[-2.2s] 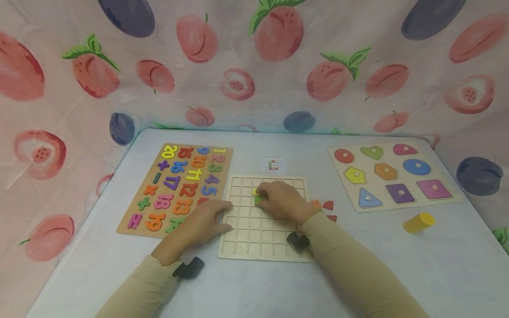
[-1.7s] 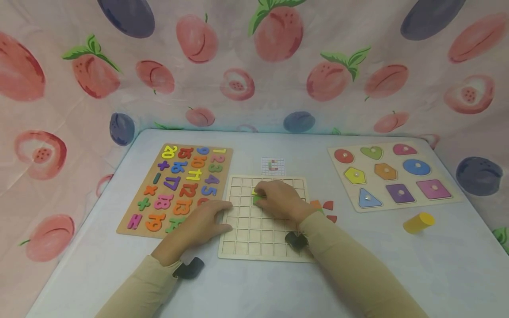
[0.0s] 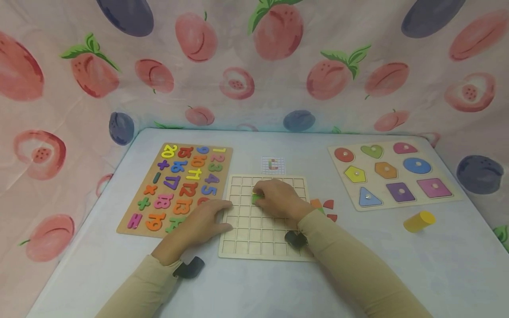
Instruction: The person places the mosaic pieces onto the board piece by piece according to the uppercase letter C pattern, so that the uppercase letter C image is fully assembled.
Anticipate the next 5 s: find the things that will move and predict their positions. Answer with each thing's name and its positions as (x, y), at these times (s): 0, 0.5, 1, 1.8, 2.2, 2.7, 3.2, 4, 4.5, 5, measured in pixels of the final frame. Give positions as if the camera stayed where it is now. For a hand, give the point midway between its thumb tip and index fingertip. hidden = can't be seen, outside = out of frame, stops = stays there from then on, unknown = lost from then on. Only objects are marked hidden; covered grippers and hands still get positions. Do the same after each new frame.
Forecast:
right hand: (256, 196) (257, 196) (258, 195) (258, 195) (259, 195) (270, 194) (295, 195) (322, 204) (322, 209) (323, 210)

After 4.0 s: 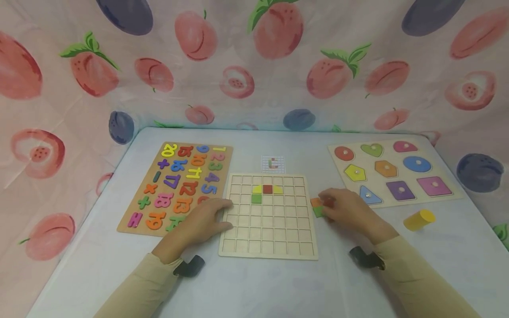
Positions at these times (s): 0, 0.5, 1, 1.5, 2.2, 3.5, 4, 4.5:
green square tile: (317, 212) (318, 212) (319, 213) (319, 212) (319, 212) (301, 208) (281, 208) (270, 207)
right hand: (322, 203) (322, 208) (323, 209) (323, 209) (321, 210) (302, 205) (282, 206) (272, 205)

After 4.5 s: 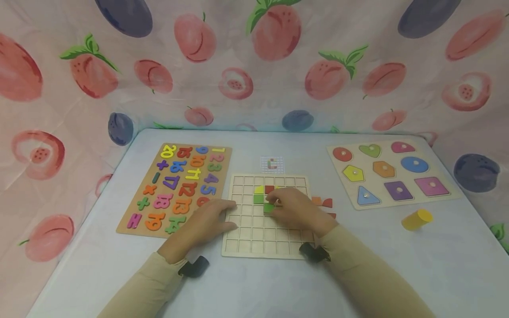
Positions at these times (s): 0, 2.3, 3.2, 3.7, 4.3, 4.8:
green square tile: (269, 208) (259, 209) stops
right hand: (270, 206) (261, 206) (261, 205) (261, 205) (281, 202) (303, 200)

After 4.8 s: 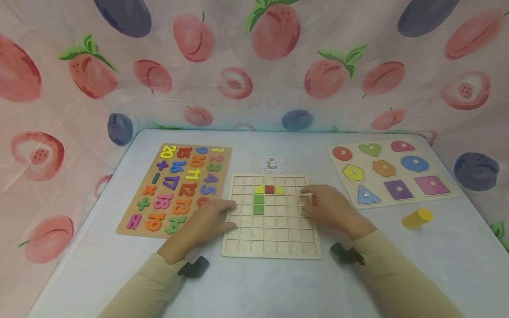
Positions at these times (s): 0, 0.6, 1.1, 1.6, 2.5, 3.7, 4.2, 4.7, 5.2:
right hand: (303, 199) (322, 201) (329, 203) (330, 203) (324, 199) (325, 200) (326, 200) (328, 199) (319, 198)

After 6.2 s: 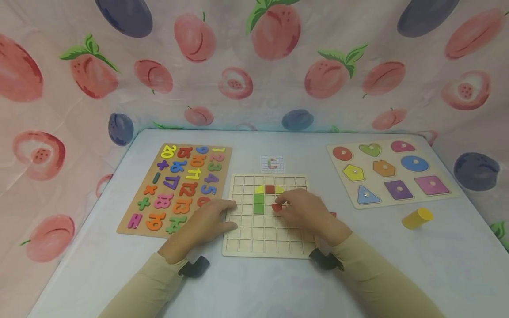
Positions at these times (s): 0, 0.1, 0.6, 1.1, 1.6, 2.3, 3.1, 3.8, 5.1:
red quarter-circle tile: (277, 208) (273, 208) (263, 212) (258, 216) (258, 217) stops
right hand: (278, 209) (275, 210) (262, 214) (257, 216) (259, 218) (259, 218) (259, 218) (259, 218) (295, 201)

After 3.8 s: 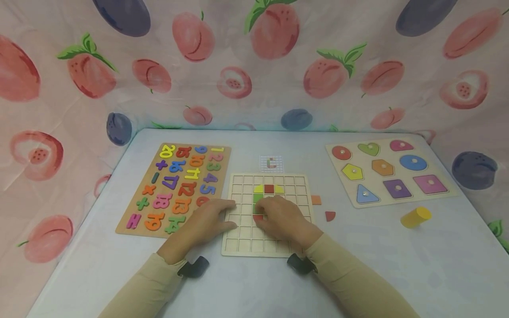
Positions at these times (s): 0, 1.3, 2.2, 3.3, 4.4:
orange square tile: (316, 200) hidden (316, 200) (317, 204) (306, 206)
right hand: (258, 217) (294, 201) (317, 201) (319, 203) (307, 204)

